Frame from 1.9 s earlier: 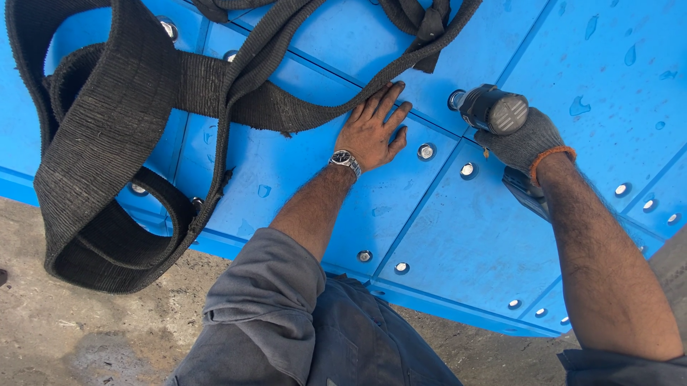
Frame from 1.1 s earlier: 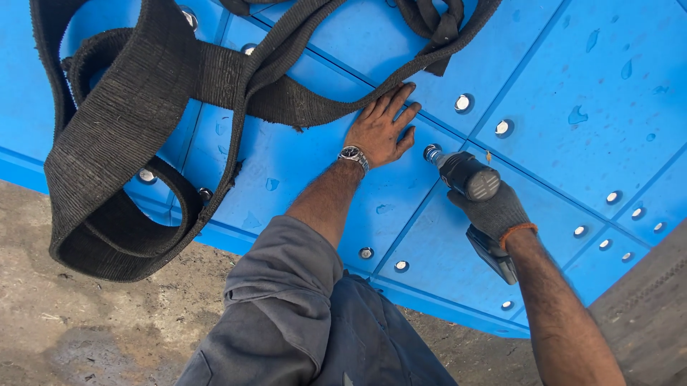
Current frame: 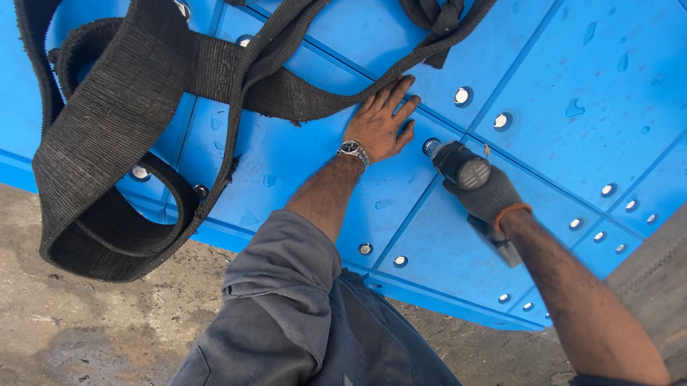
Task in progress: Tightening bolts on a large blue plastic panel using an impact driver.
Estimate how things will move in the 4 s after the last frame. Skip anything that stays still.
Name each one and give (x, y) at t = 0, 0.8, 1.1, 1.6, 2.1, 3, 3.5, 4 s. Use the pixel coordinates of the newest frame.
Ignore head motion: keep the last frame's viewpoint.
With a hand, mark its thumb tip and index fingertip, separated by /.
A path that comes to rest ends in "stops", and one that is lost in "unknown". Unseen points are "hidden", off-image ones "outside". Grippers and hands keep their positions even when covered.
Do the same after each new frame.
black cordless impact driver: (466, 174) (465, 174) (466, 173) (466, 172) (466, 172) (465, 171) (467, 173) (437, 256)
left hand: (411, 125)/(416, 99) (414, 122)/(418, 95) (414, 122)/(419, 96) (414, 122)/(419, 95) (414, 122)/(419, 95) (413, 122)/(418, 95) (411, 112)/(418, 84) (396, 294)/(391, 262)
right hand: (448, 188)/(458, 170) (441, 185)/(457, 172) (442, 185)/(457, 173) (444, 184)/(457, 173) (444, 185)/(457, 174) (444, 184)/(459, 171) (443, 186)/(461, 180) (410, 257)/(414, 269)

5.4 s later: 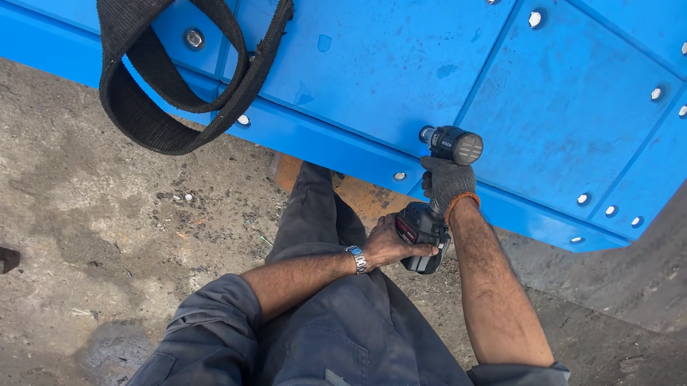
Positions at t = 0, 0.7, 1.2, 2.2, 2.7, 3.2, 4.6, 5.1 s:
black cordless impact driver: (451, 153) (447, 152) (447, 150) (449, 150) (450, 144) (451, 222) (439, 284) (466, 189)
black webbing lifting strap: (161, 48) (161, 48) (161, 48) (161, 48) (161, 48) outside (628, 75) (628, 75)
left hand: (431, 258)/(406, 224) (435, 255)/(404, 221) (438, 254)/(413, 221) (440, 253)/(412, 220) (437, 250)/(414, 217) (236, 76)/(175, 31) (480, 180)/(466, 166) (436, 283)/(407, 218)
right hand: (423, 161)/(425, 167) (418, 162)/(423, 168) (418, 161)/(423, 166) (420, 161)/(425, 166) (421, 155)/(425, 164) (424, 219)/(433, 216) (420, 281)/(426, 272) (439, 197)/(442, 202)

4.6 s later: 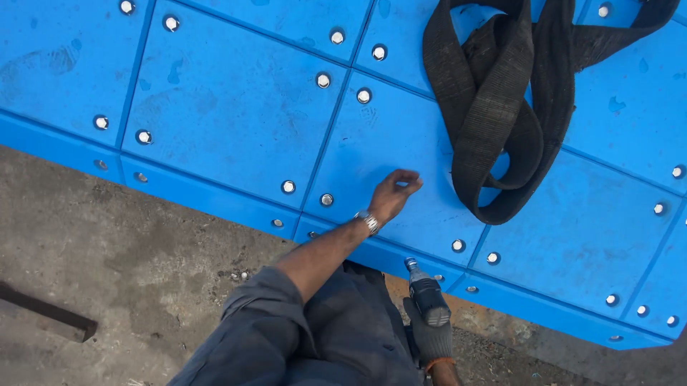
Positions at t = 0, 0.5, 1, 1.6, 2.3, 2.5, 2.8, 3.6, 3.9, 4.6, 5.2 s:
black cordless impact driver: (427, 302) (410, 190) (409, 101) (410, 54) (426, 46) (422, 43) (420, 51) (429, 63) stops
left hand: (421, 182)/(415, 176) (397, 278)/(377, 230) (397, 209)/(374, 178) (401, 165)/(388, 151) (448, 152)/(436, 145) (421, 145)/(416, 152) (386, 153)/(366, 137) (423, 171)/(407, 158) (429, 172)/(411, 158) (433, 168)/(412, 159) (433, 167)/(410, 161)
right hand: (407, 299)/(415, 292) (381, 195)/(386, 200) (381, 110)/(384, 118) (386, 69)/(389, 77) (408, 70)/(419, 76) (399, 62)/(405, 74) (392, 61)/(396, 69) (404, 75)/(408, 84) (406, 78)/(411, 84) stops

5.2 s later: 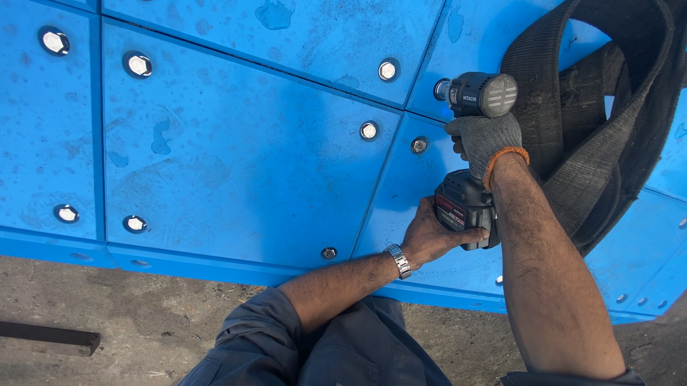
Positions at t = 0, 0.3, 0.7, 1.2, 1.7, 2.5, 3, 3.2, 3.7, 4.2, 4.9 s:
black cordless impact driver: (478, 105) (477, 105) (478, 105) (475, 107) (462, 170) (442, 162) (444, 159) (444, 156) (447, 155) stops
left hand: (483, 241)/(443, 207) (483, 240)/(443, 203) (481, 242)/(442, 207) (475, 239)/(436, 204) (459, 301)/(424, 252) (442, 286)/(410, 244) (449, 285)/(416, 247) (449, 283)/(416, 244) stops
right hand: (450, 130)/(456, 131) (448, 130)/(454, 132) (448, 129)/(455, 131) (445, 131)/(452, 134) (431, 196)/(436, 196) (414, 182)/(419, 185) (418, 182)/(424, 186) (418, 180)/(424, 181) (420, 178)/(427, 179) stops

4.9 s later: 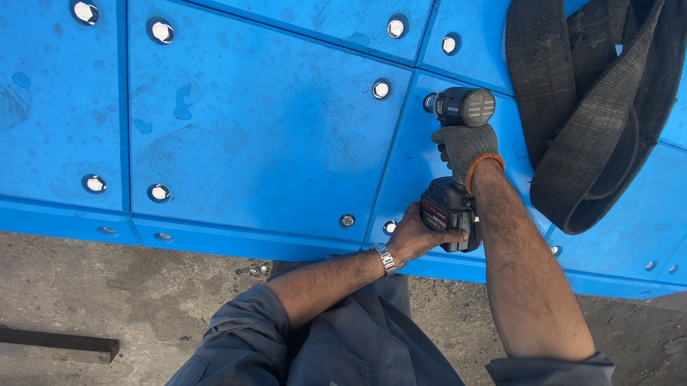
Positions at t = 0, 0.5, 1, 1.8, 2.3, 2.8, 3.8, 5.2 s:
black cordless impact driver: (462, 117) (477, 122) (431, 218) (437, 174) (444, 170) (443, 171) (443, 163) (440, 164)
left hand: (464, 240)/(431, 211) (469, 259)/(439, 220) (431, 337)/(413, 289) (471, 287)/(464, 260) (422, 283)/(412, 259) (406, 278)/(381, 242) (437, 277)/(421, 256) (438, 277)/(425, 255)
right hand: (435, 138)/(441, 140) (445, 147)/(448, 151) (408, 236)/(412, 239) (421, 199)/(427, 200) (419, 183)/(417, 189) (415, 177)/(416, 180) (418, 181)/(422, 185) (416, 182)/(420, 187)

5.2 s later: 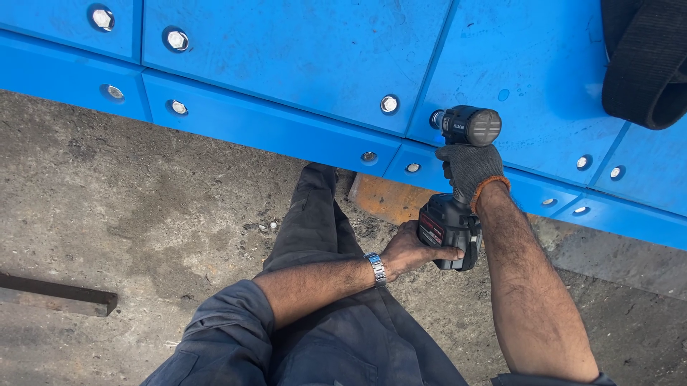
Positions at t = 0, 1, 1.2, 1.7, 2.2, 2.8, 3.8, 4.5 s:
black cordless impact driver: (468, 135) (481, 139) (460, 148) (453, 160) (451, 183) stops
left hand: (458, 260)/(443, 237) (460, 262)/(447, 241) (448, 272)/(434, 244) (427, 281)/(409, 245) (388, 288)/(369, 248) (420, 296)/(402, 255) (422, 293)/(410, 265) (423, 294)/(413, 265)
right hand: (439, 154)/(443, 161) (449, 158)/(452, 163) (428, 167)/(432, 171) (423, 177)/(426, 183) (417, 185)/(418, 189) (428, 192)/(430, 195) stops

